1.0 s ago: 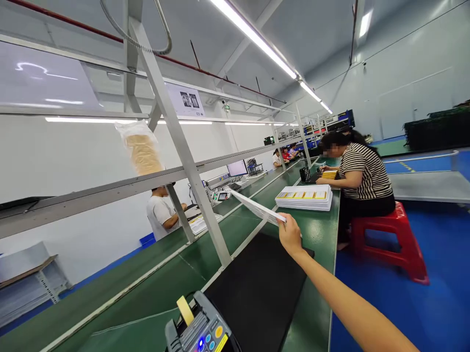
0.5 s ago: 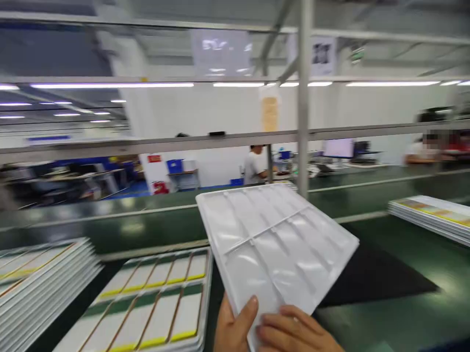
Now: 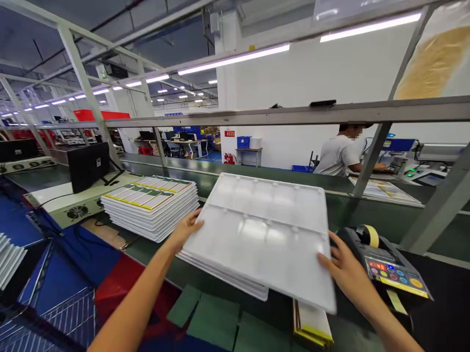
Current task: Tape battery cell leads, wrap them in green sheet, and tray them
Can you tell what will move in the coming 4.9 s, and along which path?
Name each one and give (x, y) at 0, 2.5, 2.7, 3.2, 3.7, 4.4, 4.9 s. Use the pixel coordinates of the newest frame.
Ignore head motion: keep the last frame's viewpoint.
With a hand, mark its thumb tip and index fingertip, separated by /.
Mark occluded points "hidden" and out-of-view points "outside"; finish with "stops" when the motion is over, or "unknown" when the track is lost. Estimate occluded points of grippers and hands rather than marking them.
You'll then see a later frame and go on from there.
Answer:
white plastic tray: (261, 231) (239, 234) stops
silver battery cell pack with yellow edges: (314, 321) hidden outside outside outside outside outside
strip of yellow tape: (397, 301) (462, 309) outside (447, 297) (390, 315) (430, 319) outside
strip of yellow tape: hidden (402, 286) (405, 289) (424, 349) outside outside outside
right hand: (318, 252)/(324, 233) (440, 320)/(440, 326) (420, 295)/(444, 309) outside/(428, 312) outside/(381, 329) outside/(417, 343) outside

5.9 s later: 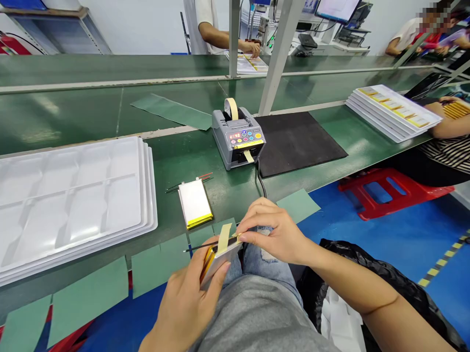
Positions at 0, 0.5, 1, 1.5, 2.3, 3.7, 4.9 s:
silver battery cell pack with yellow edges: (219, 262) (219, 266) (220, 269) (221, 266) (220, 272) (305, 239) (314, 234)
strip of yellow tape: (224, 238) (224, 247) (227, 254) (225, 245) (227, 263) hidden hidden
left hand: (224, 262)/(220, 242) (219, 268)/(216, 255) (221, 273)/(219, 260) (224, 268)/(222, 247) (225, 278)/(229, 251) (303, 229)/(300, 223) (302, 215)/(307, 216)
right hand: (238, 236)/(239, 237) (240, 240)/(242, 238) (241, 243)/(243, 248) (238, 245)/(237, 240) (233, 259)/(233, 260) (311, 230)/(305, 219) (317, 221)/(310, 213)

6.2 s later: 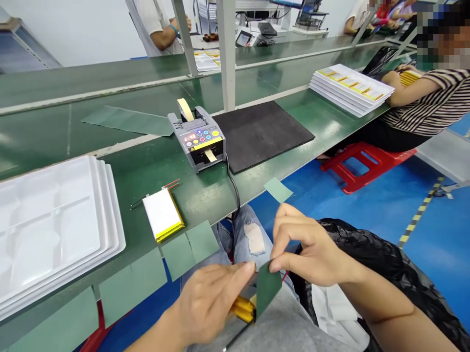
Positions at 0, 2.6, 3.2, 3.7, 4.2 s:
silver battery cell pack with yellow edges: (246, 308) outside outside stops
silver battery cell pack with yellow edges: (163, 214) (163, 214) (163, 214) (161, 210) (121, 254)
green insulating sheet: (267, 287) outside outside stops
strip of yellow tape: (210, 155) (210, 155) (210, 155) (206, 159) (236, 144)
left hand: (241, 295)/(249, 264) outside outside/(6, 186) (167, 209)/(139, 193) (86, 259)/(125, 223)
right hand: (266, 264)/(278, 266) (3, 266)/(1, 250) (28, 272)/(22, 262) (205, 155)/(212, 168) (219, 155)/(230, 152)

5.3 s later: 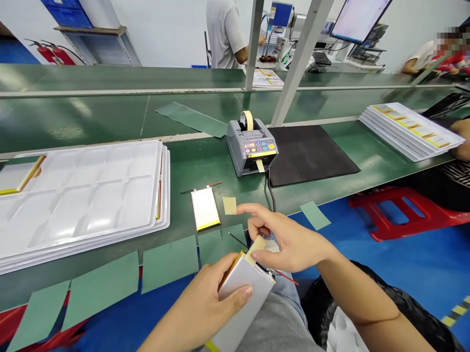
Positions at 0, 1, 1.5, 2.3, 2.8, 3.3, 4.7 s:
silver battery cell pack with yellow edges: (241, 301) (234, 271) (233, 268) (236, 270) (215, 297) (217, 305) (220, 276)
strip of yellow tape: (230, 205) (244, 201) (239, 204) (232, 199) (255, 243) (260, 265) (244, 257)
strip of yellow tape: (257, 247) (244, 242) (242, 255) (239, 260) (227, 247) (235, 253) (224, 264)
left hand: (254, 285)/(254, 276) (238, 276)/(236, 260) (239, 275)/(233, 235) (238, 280)/(240, 257) (231, 272)/(230, 244) (233, 285)/(236, 251) (225, 280)/(222, 250)
right hand: (257, 255)/(233, 214) (244, 252)/(244, 210) (243, 254)/(240, 217) (242, 259)/(232, 211) (261, 247)/(267, 239) (256, 274)/(268, 254) (245, 257)/(247, 253)

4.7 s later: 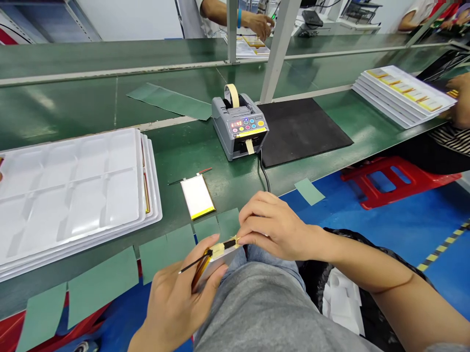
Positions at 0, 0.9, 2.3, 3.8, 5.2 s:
silver battery cell pack with yellow edges: (217, 261) (227, 267) (329, 210) (280, 261) outside
green insulating sheet: (309, 191) (309, 191) (318, 186) (313, 239) outside
strip of yellow tape: (238, 241) (249, 246) hidden hidden hidden
strip of yellow tape: (217, 250) (230, 262) hidden hidden hidden
left hand: (220, 265)/(214, 237) (229, 269)/(229, 251) (325, 200)/(321, 197) (288, 257)/(273, 210) outside
right hand: (238, 241)/(240, 237) (249, 249)/(245, 236) (328, 191)/(318, 189) (299, 215)/(310, 217) unknown

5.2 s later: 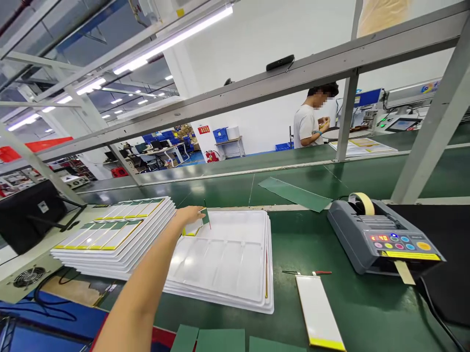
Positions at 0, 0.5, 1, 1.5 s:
silver battery cell pack with yellow edges: (194, 224) (208, 224) stops
green insulating sheet: (204, 216) (214, 215) (219, 216) (229, 216)
left hand: (204, 212)/(202, 209) (211, 215)/(208, 212) (220, 214)/(209, 210) (323, 290)/(301, 261)

